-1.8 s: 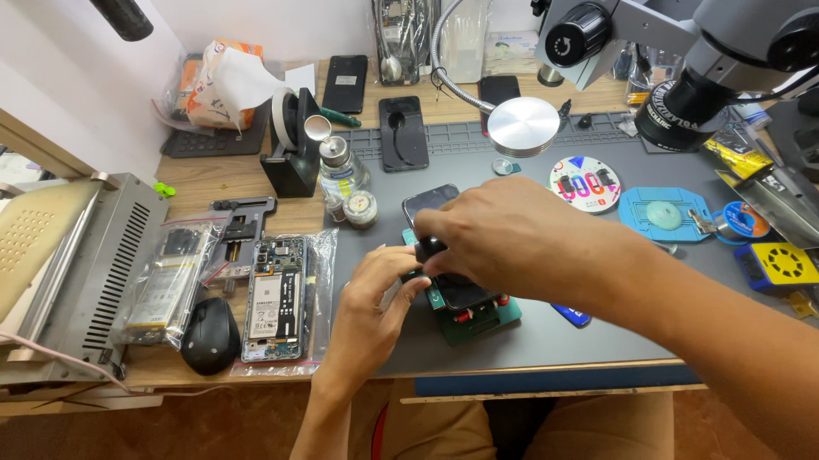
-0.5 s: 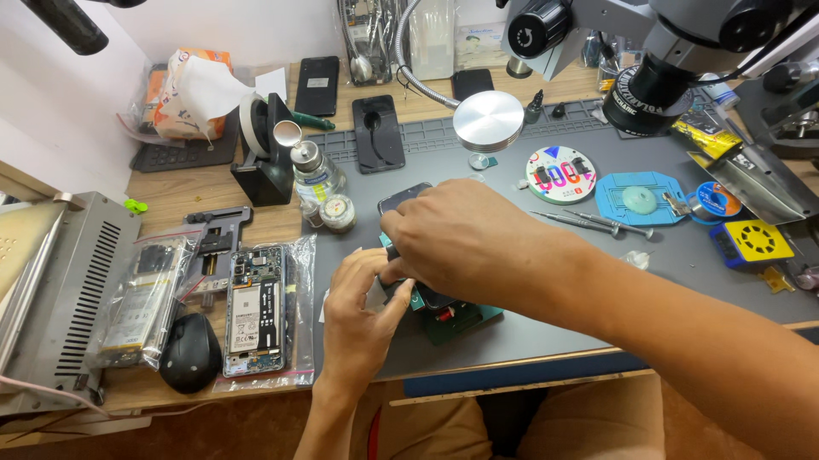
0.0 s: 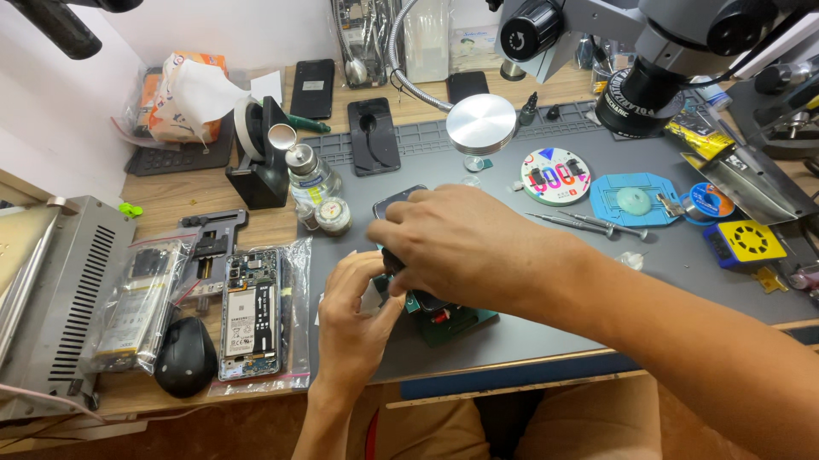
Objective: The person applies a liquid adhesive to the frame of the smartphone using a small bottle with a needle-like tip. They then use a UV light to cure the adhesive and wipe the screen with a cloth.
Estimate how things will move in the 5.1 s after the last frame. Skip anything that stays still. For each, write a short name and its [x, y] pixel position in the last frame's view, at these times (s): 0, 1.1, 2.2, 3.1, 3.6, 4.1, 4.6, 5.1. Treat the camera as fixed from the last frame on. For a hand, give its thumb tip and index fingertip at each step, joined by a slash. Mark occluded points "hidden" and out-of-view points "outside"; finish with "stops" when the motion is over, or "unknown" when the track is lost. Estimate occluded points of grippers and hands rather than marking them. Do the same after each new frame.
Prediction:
blue-handled pry blade: hidden hidden hidden [566, 290] [568, 290] [543, 291] [510, 292] [501, 292]
left hand: [401, 286]/[392, 271] [397, 284]/[392, 275] [396, 288]/[395, 272] [438, 313]/[387, 254] [438, 304]/[460, 267] [429, 297]/[465, 287] [444, 308]/[453, 303] [443, 290]/[456, 279]
right hand: [398, 297]/[398, 252] [378, 267]/[418, 245] [386, 295]/[407, 243] [540, 305]/[546, 275] [541, 306]/[547, 277] [550, 304]/[540, 293] [507, 305]/[492, 294] [506, 304]/[488, 293]

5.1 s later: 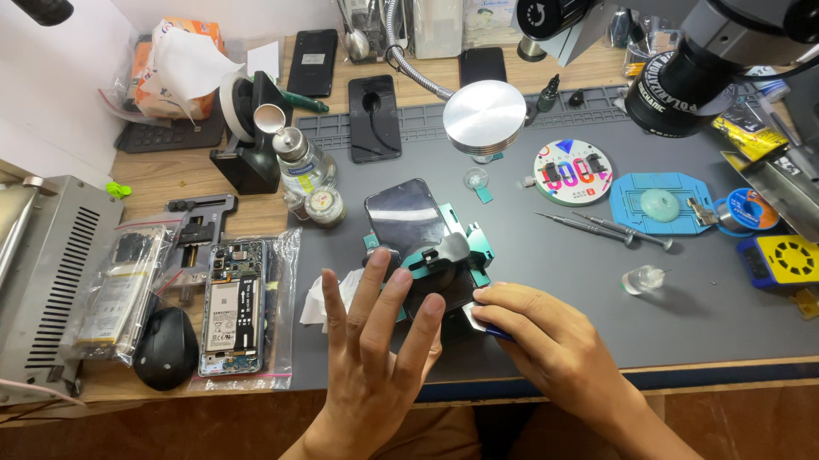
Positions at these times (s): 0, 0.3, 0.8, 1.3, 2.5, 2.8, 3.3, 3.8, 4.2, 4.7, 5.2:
blue-handled pry blade: [488, 322] [482, 324] [528, 320] [547, 313] [545, 283] [525, 282] [514, 281] [505, 288] [515, 293] [517, 294] [582, 269]
left hand: [430, 303]/[438, 302] [450, 296]/[460, 291] [453, 295]/[464, 280] [465, 296]/[471, 250] [474, 291]/[461, 262] [475, 289]/[464, 264] [474, 287]/[460, 264] [491, 284]/[461, 264] [475, 289]/[453, 264] [474, 289]/[454, 267] [368, 338]/[323, 307]
right hand: [499, 324]/[478, 311] [497, 332]/[476, 313] [524, 315]/[512, 303] [536, 314]/[530, 298] [526, 283]/[516, 294] [503, 280]/[498, 299] [493, 280]/[517, 311] [487, 286]/[508, 309] [492, 292]/[503, 312] [491, 292]/[507, 314] [560, 277]/[572, 253]

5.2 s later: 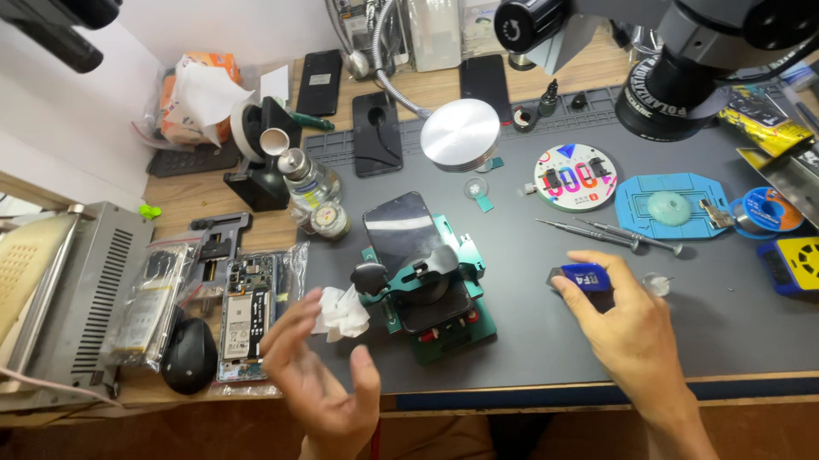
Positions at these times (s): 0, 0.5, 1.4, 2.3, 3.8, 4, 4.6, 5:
green phone clamp with suction cup arm: [434, 294] [412, 308] [410, 306] [422, 304] [431, 296] [428, 298] [431, 297] [435, 298]
blue-handled pry blade: [581, 277] [581, 228] stops
left hand: [356, 349]/[310, 320] [359, 319]/[366, 293] [365, 328]/[364, 299] [367, 314]/[361, 287] [389, 300]/[390, 293] [385, 300]/[386, 293] [381, 299]/[382, 289] [380, 299]/[368, 258]
right hand: [557, 286]/[571, 260] [376, 317]/[332, 274] [389, 293]/[355, 301] [340, 311]/[384, 263] [399, 273]/[438, 255] [399, 297]/[411, 254] [421, 309]/[394, 238] [453, 279]/[462, 229]

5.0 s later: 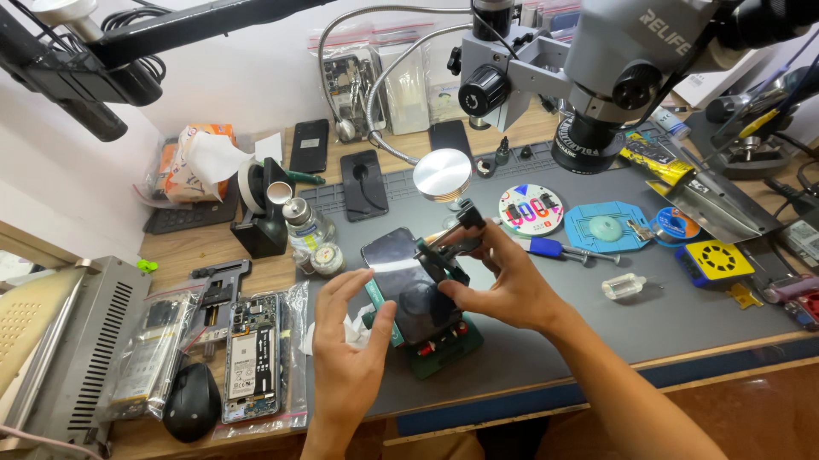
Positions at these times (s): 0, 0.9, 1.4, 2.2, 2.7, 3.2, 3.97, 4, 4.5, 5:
crumpled white tissue: [335, 335] [335, 335] [335, 335] [322, 321] [324, 315] [314, 316] stops
left hand: [387, 306]/[373, 273] [369, 319]/[379, 344] [372, 321]/[373, 323] [372, 326]/[367, 336] [360, 310]/[381, 318] [369, 313]/[375, 325] [375, 329]/[364, 341] [374, 328]/[366, 341] [361, 312]/[379, 335] [364, 311]/[373, 333]
right hand: [445, 285]/[448, 244] [508, 289]/[501, 279] [449, 333]/[447, 359] [438, 321]/[438, 352] [439, 320]/[439, 351] [441, 320]/[442, 352] [439, 322]/[441, 353] [439, 323]/[441, 354] [440, 322]/[448, 351] [441, 322]/[441, 352]

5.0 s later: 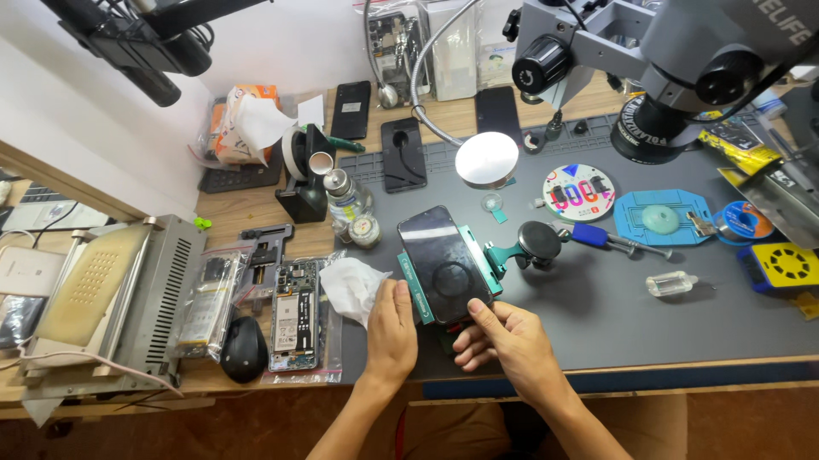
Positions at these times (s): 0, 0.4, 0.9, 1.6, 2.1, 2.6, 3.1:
black smartphone: [444, 264] [444, 264] [444, 264] [444, 264] [444, 264] [443, 262] [414, 262]
left hand: [399, 285]/[406, 306] [398, 289]/[409, 302] [394, 285]/[416, 313] [396, 290]/[407, 311] [385, 266]/[396, 310] [405, 243]/[407, 238] [393, 245]/[400, 221]
right hand: [472, 303]/[470, 332] [472, 303]/[471, 333] [471, 303]/[470, 333] [471, 302]/[471, 332] [473, 301]/[472, 331] [474, 301]/[465, 333] [573, 295]/[567, 276]

